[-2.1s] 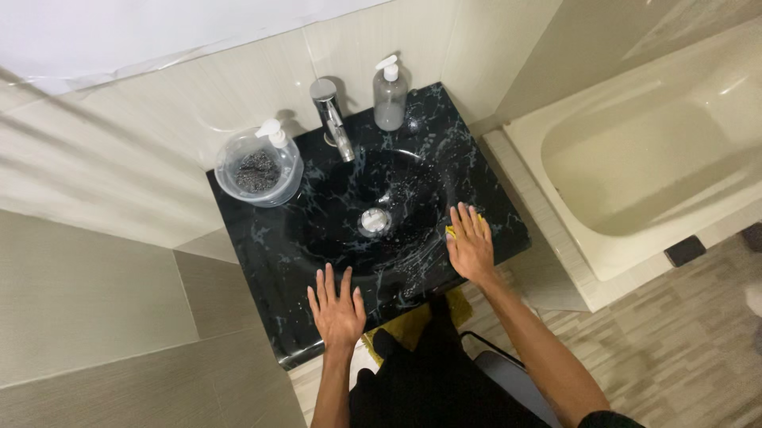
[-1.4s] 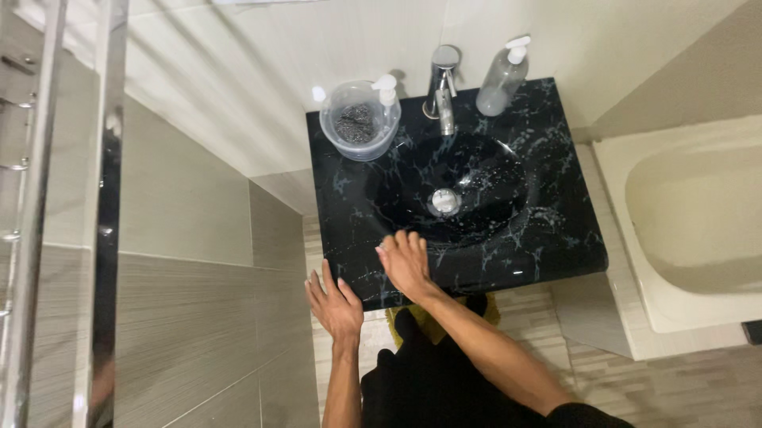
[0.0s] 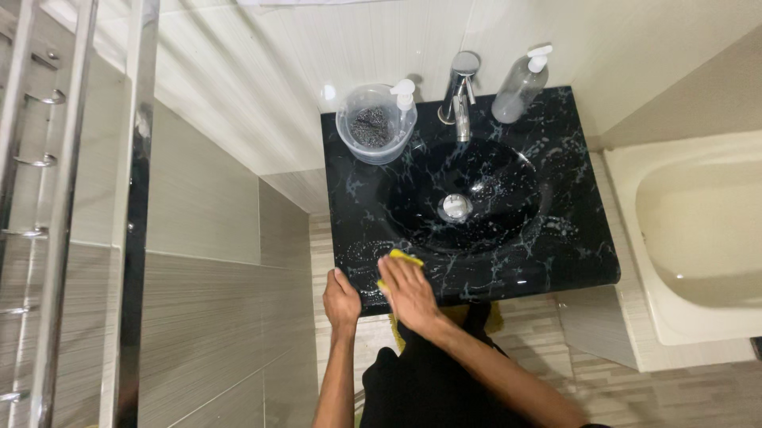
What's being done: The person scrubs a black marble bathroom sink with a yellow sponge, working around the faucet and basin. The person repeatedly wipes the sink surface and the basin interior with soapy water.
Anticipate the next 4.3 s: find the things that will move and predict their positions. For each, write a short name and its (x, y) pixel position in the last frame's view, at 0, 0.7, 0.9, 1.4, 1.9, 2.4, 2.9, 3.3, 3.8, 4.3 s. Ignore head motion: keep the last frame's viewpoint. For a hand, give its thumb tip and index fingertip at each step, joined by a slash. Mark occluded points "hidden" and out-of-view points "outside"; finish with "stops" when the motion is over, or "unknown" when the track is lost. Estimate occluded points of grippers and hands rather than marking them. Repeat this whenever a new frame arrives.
yellow sponge: (399, 269) (358, 227) (347, 214) (330, 227) (334, 256) (366, 294) (377, 236) (354, 232) (322, 184) (318, 132)
left hand: (338, 269)/(344, 274) (336, 265)/(341, 267) (333, 267)/(344, 272) (325, 273)/(331, 269) (316, 290)/(336, 277) (308, 280)/(342, 271) (351, 272)/(320, 261) (347, 265)/(330, 247) (392, 274)/(381, 240) (389, 276)/(382, 249)
right hand: (383, 287)/(384, 258) (334, 207)/(343, 207) (334, 221)/(340, 204) (328, 247)/(314, 222) (337, 276)/(320, 264) (377, 320)/(351, 317) (374, 255)/(369, 222) (354, 255)/(345, 223) (318, 210)/(315, 173) (305, 167)/(310, 124)

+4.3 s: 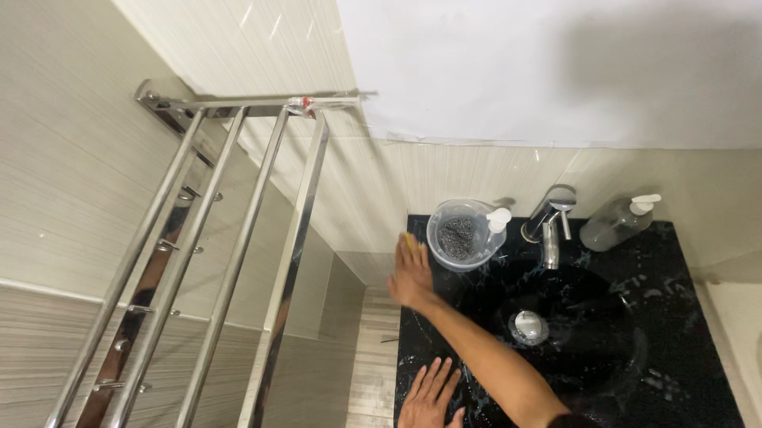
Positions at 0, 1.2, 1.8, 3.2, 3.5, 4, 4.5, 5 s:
yellow sponge: (408, 247) (424, 316) hidden (406, 322) (438, 370) (485, 377) (531, 385) (528, 389)
left hand: (459, 409)/(453, 374) (459, 416)/(460, 389) (454, 409)/(452, 386) (422, 398)/(408, 379) (424, 403)/(401, 378) (418, 401)/(407, 375) (434, 382)/(420, 358) (433, 385)/(424, 355)
right hand: (391, 277)/(403, 239) (420, 333)/(418, 303) (413, 302)/(417, 298) (402, 331)/(400, 298) (437, 385)/(436, 347) (450, 387)/(456, 379) (523, 392)/(529, 372) (517, 390)/(527, 367)

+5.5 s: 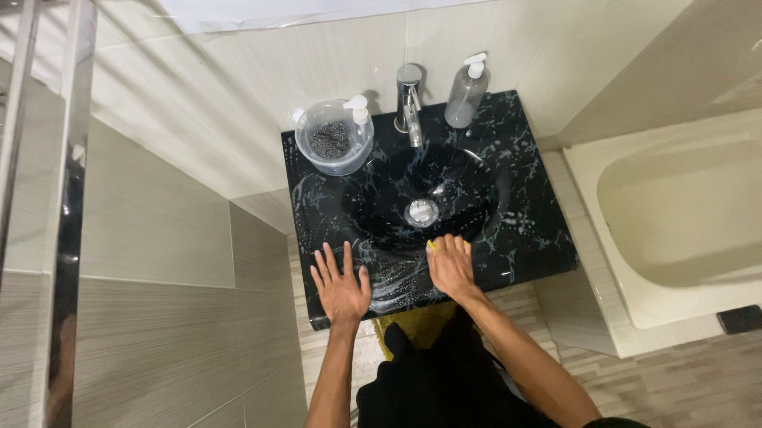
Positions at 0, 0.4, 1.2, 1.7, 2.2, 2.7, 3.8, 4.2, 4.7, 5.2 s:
yellow sponge: (438, 246) (490, 236) (397, 268) (376, 263) (355, 258) (335, 224) (382, 212) (342, 252) (379, 225) (415, 156)
left hand: (362, 268)/(344, 242) (390, 264)/(377, 238) (367, 276)/(352, 252) (318, 289)/(314, 281) (312, 289)/(310, 285) (314, 284)/(317, 287) (316, 274)/(313, 280) (319, 274)/(313, 273) (329, 267)/(302, 246) (348, 265)/(324, 238)
right hand: (424, 250)/(431, 249) (468, 235)/(470, 244) (384, 279)/(387, 251) (316, 260)/(333, 268) (351, 270)/(349, 234) (328, 241)/(330, 207) (375, 214)/(390, 203) (346, 259)/(344, 221) (371, 226)/(387, 203) (410, 149)/(419, 159)

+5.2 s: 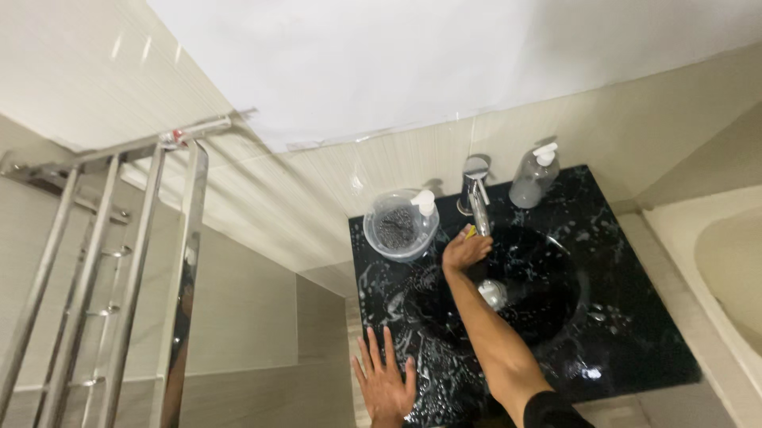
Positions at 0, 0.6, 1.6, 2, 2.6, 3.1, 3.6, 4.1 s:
yellow sponge: (470, 232) (431, 251) (425, 199) (434, 228) (434, 275) (428, 330) (604, 304) (566, 195)
left hand: (409, 358)/(383, 329) (410, 357)/(383, 327) (411, 351)/(383, 321) (411, 352)/(385, 320) (412, 351)/(386, 321) (410, 354)/(393, 323) (453, 350)/(427, 322) (488, 348)/(468, 333)
right hand: (465, 225)/(475, 235) (427, 254)/(436, 242) (422, 196)/(429, 206) (433, 241)/(431, 215) (446, 274)/(432, 257) (433, 334)/(420, 318) (599, 315)/(587, 293) (561, 188)/(571, 203)

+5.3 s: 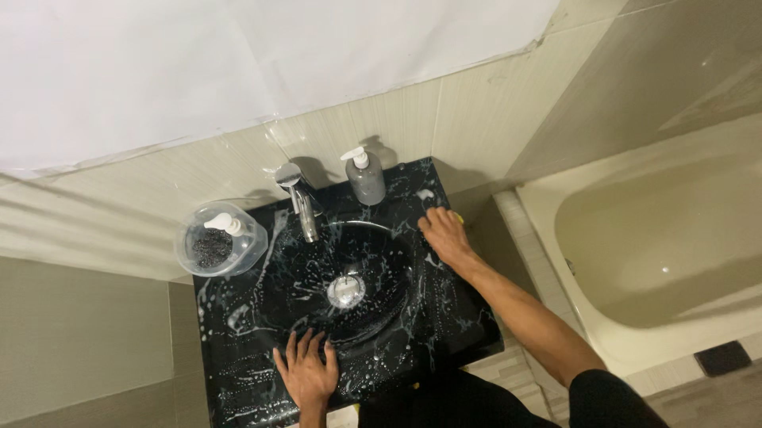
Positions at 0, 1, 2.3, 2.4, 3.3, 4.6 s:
yellow sponge: (450, 220) (438, 273) (418, 205) (428, 237) (433, 221) (454, 285)
left hand: (327, 343)/(319, 334) (329, 343)/(322, 334) (341, 349)/(334, 337) (340, 350)/(334, 337) (343, 353)/(336, 343) (347, 366)/(339, 343)
right hand: (430, 231)/(427, 226) (440, 306)/(439, 270) (403, 225)/(413, 198) (420, 242)/(430, 232) (421, 246)/(435, 215) (454, 300)/(451, 277)

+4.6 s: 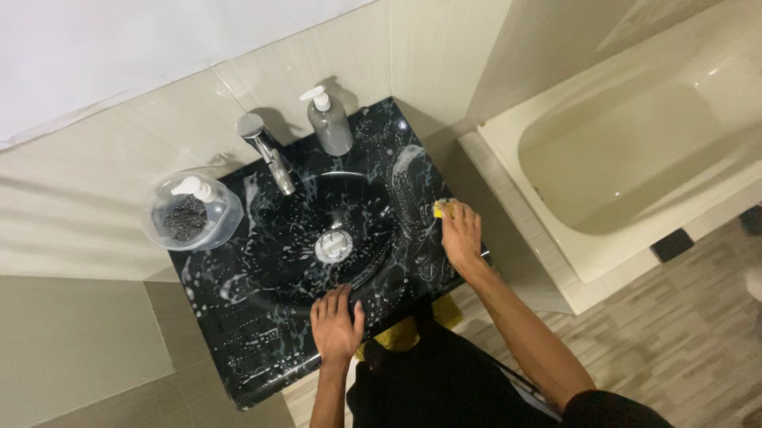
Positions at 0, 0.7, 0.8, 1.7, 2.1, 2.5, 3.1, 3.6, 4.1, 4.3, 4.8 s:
yellow sponge: (443, 210) (378, 308) (409, 279) (385, 283) (413, 259) (464, 255) (468, 277) (432, 254) (460, 226) (459, 234) (444, 231)
left hand: (357, 303)/(345, 285) (343, 308)/(336, 290) (341, 309)/(334, 290) (322, 318)/(311, 296) (322, 319)/(310, 297) (330, 320)/(317, 296) (376, 328)/(347, 289) (376, 327)/(350, 290) (366, 325)/(341, 290) (362, 323)/(338, 291) (362, 313)/(341, 287)
right hand: (446, 225)/(439, 203) (379, 320)/(365, 297) (405, 284)/(399, 261) (379, 288)/(385, 276) (411, 266)/(411, 246) (452, 257)/(461, 238) (456, 272)/(483, 271) (425, 253)/(431, 252) (451, 225)/(459, 225) (453, 239)/(457, 222) (436, 245)/(427, 228)

